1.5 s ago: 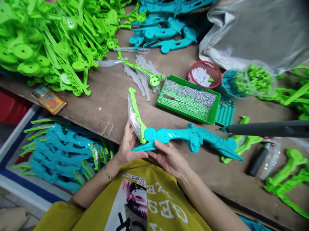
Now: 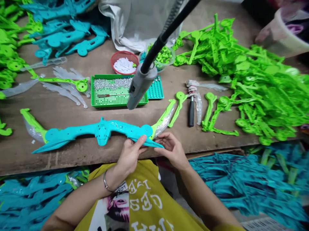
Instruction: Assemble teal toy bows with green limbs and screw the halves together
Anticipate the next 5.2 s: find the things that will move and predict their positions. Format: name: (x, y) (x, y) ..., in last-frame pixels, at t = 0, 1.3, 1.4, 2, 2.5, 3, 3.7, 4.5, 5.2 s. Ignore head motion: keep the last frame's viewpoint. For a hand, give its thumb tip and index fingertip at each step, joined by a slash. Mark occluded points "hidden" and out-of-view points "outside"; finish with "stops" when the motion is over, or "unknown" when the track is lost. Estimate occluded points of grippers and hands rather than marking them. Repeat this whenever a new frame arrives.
teal toy bow with green limbs: (102, 132) (102, 132) (102, 132) (106, 129) (107, 129) (107, 129) (101, 129) (104, 129) (108, 132)
small white plastic piece: hidden hidden hidden hidden hidden (103, 70) (118, 119) (127, 121) hidden
left hand: (146, 135)/(145, 136) (87, 140)/(90, 123) (91, 135)/(93, 123) (94, 134)/(95, 125) (95, 134)/(95, 125) (95, 134)/(95, 125) (101, 134)/(99, 121) (111, 139)/(103, 117) (113, 144)/(104, 122)
right hand: (156, 146)/(159, 139) (147, 129)/(144, 126) (140, 119)/(134, 118) (120, 64)/(122, 65) (121, 63)/(122, 63) (99, 69)/(102, 68) (117, 119)/(118, 121) (130, 119)/(131, 120) (129, 123)/(130, 124)

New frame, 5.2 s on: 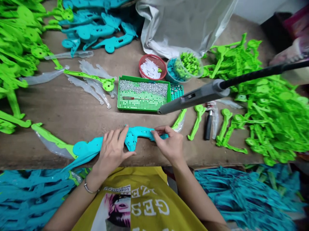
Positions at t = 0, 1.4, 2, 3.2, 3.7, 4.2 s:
teal toy bow with green limbs: (131, 137) (132, 139) (128, 132) (119, 146) (119, 140) (111, 148)
left hand: (134, 149)/(129, 126) (133, 146)/(129, 130) (172, 139)/(170, 132) (103, 150)/(110, 134) (112, 141)/(111, 129) (166, 150)/(164, 146)
right hand: (155, 131)/(155, 131) (180, 144)/(181, 137) (178, 140)/(176, 137) (164, 161)/(164, 164) (182, 150)/(181, 141) (173, 154)/(175, 146)

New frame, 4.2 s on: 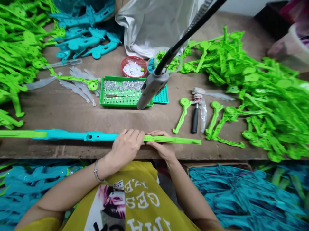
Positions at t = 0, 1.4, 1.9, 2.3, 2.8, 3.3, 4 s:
teal toy bow with green limbs: (89, 137) (93, 136) (110, 130) (118, 131) (113, 133) (109, 130) (110, 128)
small white plastic piece: hidden (121, 143) (128, 135) (134, 135) (126, 137) (120, 135) (123, 134)
left hand: (143, 140)/(142, 137) (177, 140)/(170, 137) (75, 147)/(76, 128) (38, 141)/(45, 134) (47, 142)/(52, 134) (46, 140)/(52, 131) (30, 139)/(41, 135)
right hand: (147, 142)/(153, 137) (185, 136)/(188, 135) unknown

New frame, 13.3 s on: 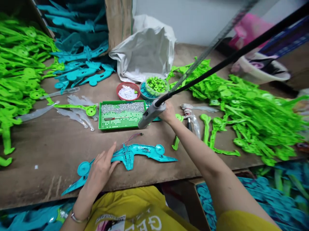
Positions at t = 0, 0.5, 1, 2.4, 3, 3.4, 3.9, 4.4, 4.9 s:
left hand: (119, 160)/(116, 142) (118, 159)/(116, 144) (126, 163)/(127, 146) (136, 159)/(141, 150) (136, 159)/(140, 151) (133, 157)/(139, 150) (135, 161)/(133, 146) (133, 165)/(124, 141) (132, 164)/(125, 142)

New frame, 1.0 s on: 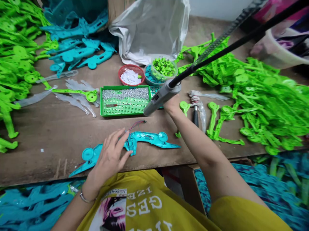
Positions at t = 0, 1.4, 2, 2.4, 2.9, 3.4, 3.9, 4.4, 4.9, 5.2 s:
teal bow half shell with wires: (131, 141) (130, 140) (131, 139) (128, 139) (129, 140) (130, 141) (130, 141) (128, 142) (122, 142) (124, 141)
left hand: (129, 149)/(131, 132) (138, 145)/(144, 137) (138, 145)/(143, 138) (136, 144)/(142, 137) (137, 147)/(136, 133) (136, 151)/(126, 128) (135, 150)/(128, 129) (132, 151)/(124, 127) (143, 140)/(138, 129) (149, 144)/(148, 145)

